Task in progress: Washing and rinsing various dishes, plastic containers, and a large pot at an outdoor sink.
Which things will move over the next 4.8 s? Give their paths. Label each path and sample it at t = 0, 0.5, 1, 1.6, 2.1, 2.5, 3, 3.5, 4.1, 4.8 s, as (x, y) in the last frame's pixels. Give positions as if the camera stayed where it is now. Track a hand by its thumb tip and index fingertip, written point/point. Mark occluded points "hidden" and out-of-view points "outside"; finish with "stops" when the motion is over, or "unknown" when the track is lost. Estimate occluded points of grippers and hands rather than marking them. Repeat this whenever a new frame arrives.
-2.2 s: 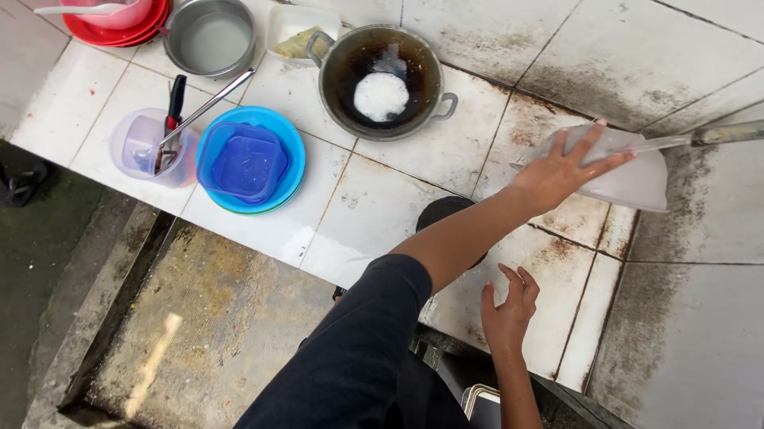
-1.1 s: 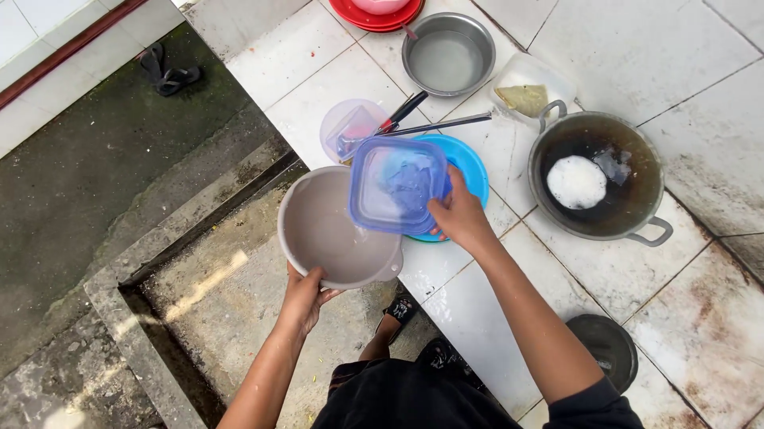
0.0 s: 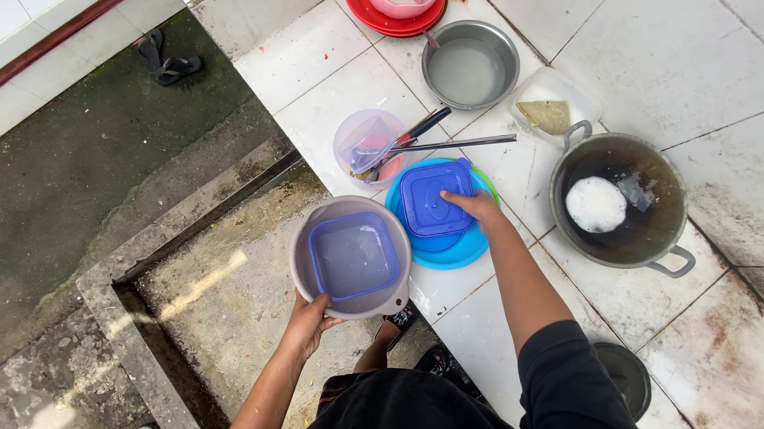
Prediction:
gray plastic colander bowl: (351, 257) (347, 253) (425, 209) (451, 205) stops
clear blue square container: (352, 256) (346, 254) (417, 211) hidden hidden hidden hidden hidden hidden hidden
stack of blue plastic lids: (437, 199) (437, 205) (497, 176) (448, 202) stops
black stone mortar: (614, 381) (614, 381) (614, 381) (614, 381) (616, 385) (599, 383) (679, 382) (612, 348) (689, 373) (512, 320)
dark stone pestle: hidden hidden hidden (625, 377) (633, 387) (719, 382) outside outside (558, 329) (497, 296)
left hand: (329, 302)/(312, 279) (329, 300)/(313, 283) (404, 247)/(386, 223) (403, 225)/(388, 204) (565, 325)/(586, 324) (564, 369)/(568, 333) (749, 361)/(694, 348) outside/(750, 389) (575, 322)/(541, 304) (512, 288)/(488, 272)
right hand: (442, 195)/(468, 198) (444, 198)/(469, 195) (504, 180)/(529, 168) (495, 257)/(534, 235) (547, 375)/(579, 352) (695, 356)/(714, 366) outside/(761, 382) (574, 373)/(592, 361) (735, 407)/(723, 397) (497, 352)/(502, 339)

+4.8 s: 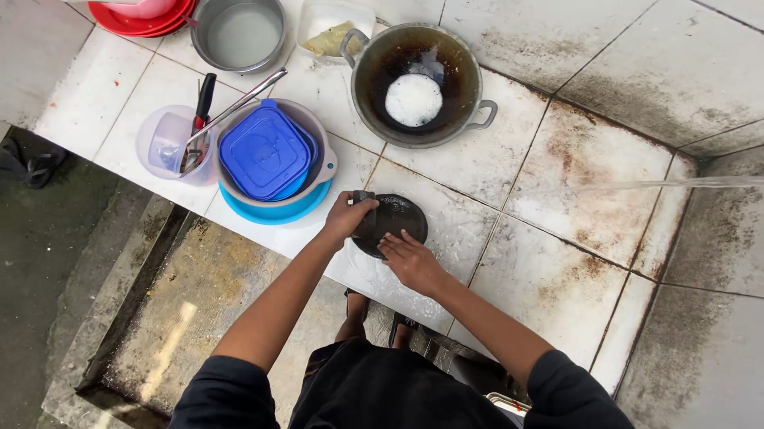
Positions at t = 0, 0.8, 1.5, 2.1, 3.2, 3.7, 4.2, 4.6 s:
black stone mortar: (390, 226) (370, 239) stops
dark stone pestle: (364, 212) (368, 219) (371, 238) stops
two-handled metal wok: (415, 86) (417, 75) (577, 198) (635, 210) (661, 253) (557, 201) (616, 247) (544, 210)
left hand: (374, 199)/(359, 196) (378, 232)/(365, 211) (426, 215)/(423, 197) (478, 234)/(479, 217) (590, 175)/(594, 166) (555, 120)/(557, 97) (511, 190)/(524, 160) (480, 174)/(481, 155)
right hand: (381, 259)/(379, 246) (424, 140)/(415, 119) (649, 242)/(642, 234) (723, 259)/(690, 248) (603, 313)/(594, 313) (532, 274)/(525, 267) (586, 329)/(570, 309) (538, 280)/(528, 256)

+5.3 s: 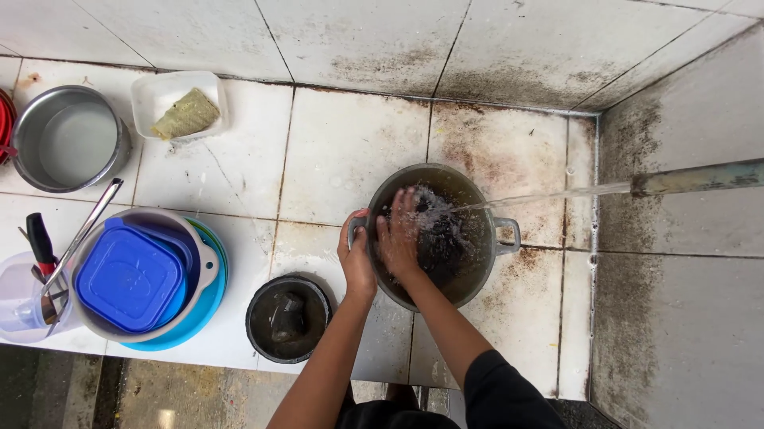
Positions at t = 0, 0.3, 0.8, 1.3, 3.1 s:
two-handled metal wok: (431, 237) (431, 238) (492, 232) (560, 208) (510, 244)
left hand: (361, 228)/(361, 211) (365, 220)/(366, 203) (517, 152)/(503, 168) (594, 169)/(574, 165) (538, 176)/(510, 187)
right hand: (384, 216)/(407, 190) (406, 233)/(429, 210) (522, 218)/(529, 173) unknown

